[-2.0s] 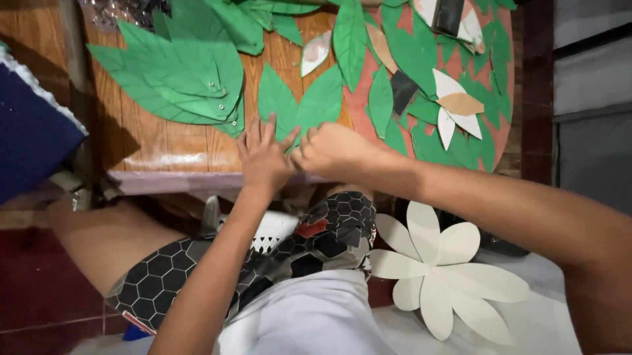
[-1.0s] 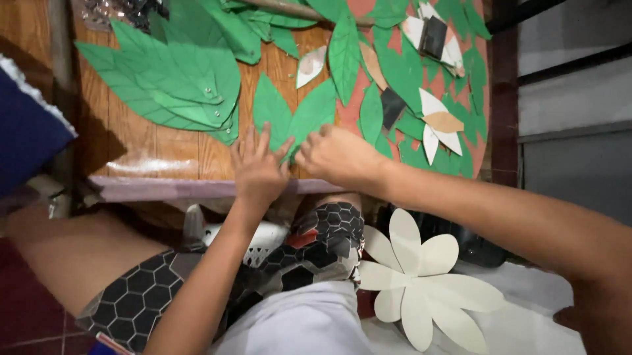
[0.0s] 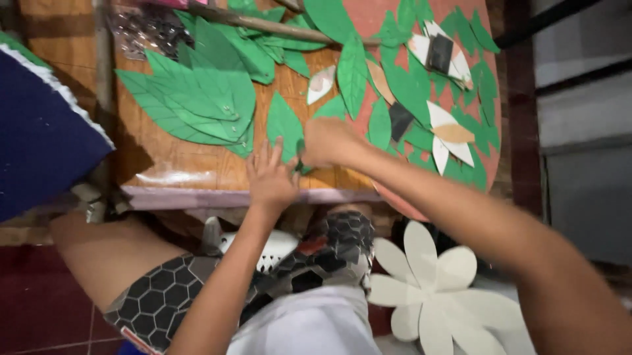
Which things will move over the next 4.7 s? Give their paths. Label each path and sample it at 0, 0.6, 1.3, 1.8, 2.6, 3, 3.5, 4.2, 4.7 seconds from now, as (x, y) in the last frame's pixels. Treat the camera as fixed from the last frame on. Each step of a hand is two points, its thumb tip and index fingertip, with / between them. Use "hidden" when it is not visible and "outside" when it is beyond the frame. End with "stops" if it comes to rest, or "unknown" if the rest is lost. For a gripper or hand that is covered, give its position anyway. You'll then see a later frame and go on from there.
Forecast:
green two-leaf cutout: (299, 133) (304, 138) (306, 137) (308, 118) (347, 156) (349, 161) (358, 175) (355, 184) (350, 161)
black-handled screwdriver: (300, 151) (390, 167) (345, 180) (331, 173) hidden hidden (348, 164) (348, 164) (341, 177)
left hand: (297, 175)/(299, 161) (299, 181)/(298, 165) (302, 175)/(301, 163) (290, 141)/(292, 130) (302, 158)/(307, 156) (326, 179)/(327, 161) (341, 184)/(343, 175) (335, 188)/(340, 189) (315, 190)/(328, 185)
right hand: (311, 159)/(317, 153) (392, 174)/(401, 169) (338, 193)/(349, 183) (323, 175)/(333, 171) (324, 159)/(337, 139) (337, 165)/(357, 155) (353, 173)/(371, 165) (354, 184)/(372, 186) (348, 184)/(353, 171)

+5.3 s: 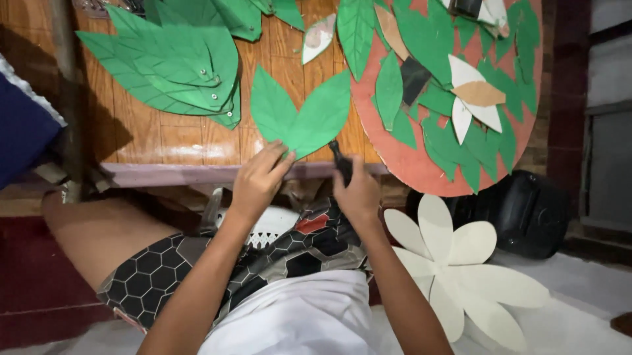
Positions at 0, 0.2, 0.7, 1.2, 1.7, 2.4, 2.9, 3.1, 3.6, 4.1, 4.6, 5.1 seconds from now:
green two-leaf cutout: (298, 118) (297, 117) (296, 114) (296, 113) (296, 114) (295, 113) (295, 114) (295, 113) (295, 113) (295, 115) (289, 89) (333, 135)
black-handled screwdriver: (339, 158) (359, 152) (353, 167) (329, 151) (311, 151) (306, 143) (300, 147) (307, 141) (305, 148) (350, 120) (350, 157) (316, 184)
left hand: (286, 159)/(294, 156) (286, 162)/(292, 157) (289, 159)/(291, 149) (290, 159)/(297, 143) (291, 159)/(298, 141) (291, 156)/(298, 140) (291, 155)/(297, 139) (291, 156)/(297, 140) (291, 156)/(297, 141) (287, 160)/(292, 135) (279, 109)/(286, 95) (295, 134)/(300, 124)
right hand: (335, 174)/(348, 161) (358, 170)/(365, 164) (363, 173)/(363, 168) (335, 160)/(340, 149) (306, 156)/(331, 154) (308, 154)/(316, 128) (324, 154)/(318, 146) (311, 154)/(326, 132) (308, 169)/(315, 139) (356, 127)/(381, 134) (364, 164)/(360, 176) (317, 157)/(338, 123)

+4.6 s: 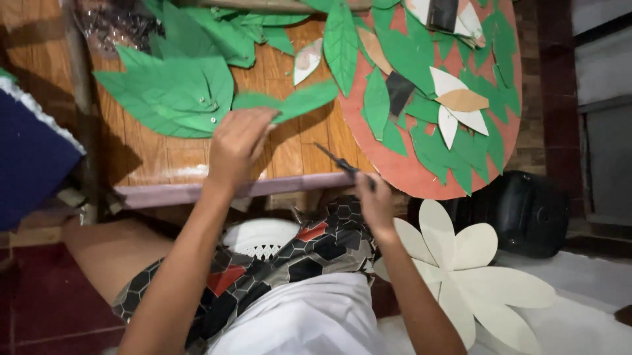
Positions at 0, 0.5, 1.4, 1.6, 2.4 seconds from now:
green two-leaf cutout: (281, 106) (318, 142) (319, 190) (322, 195) (193, 68)
black-handled screwdriver: (345, 166) (305, 186) hidden hidden hidden
left hand: (273, 124)/(278, 112) (286, 144)/(290, 135) (304, 200)/(311, 197) (298, 197)/(311, 195) (204, 133)/(215, 128)
right hand: (358, 171)/(355, 182) (305, 162)/(321, 131) (331, 190)/(330, 192) (329, 190)/(333, 195) (373, 190)/(387, 188)

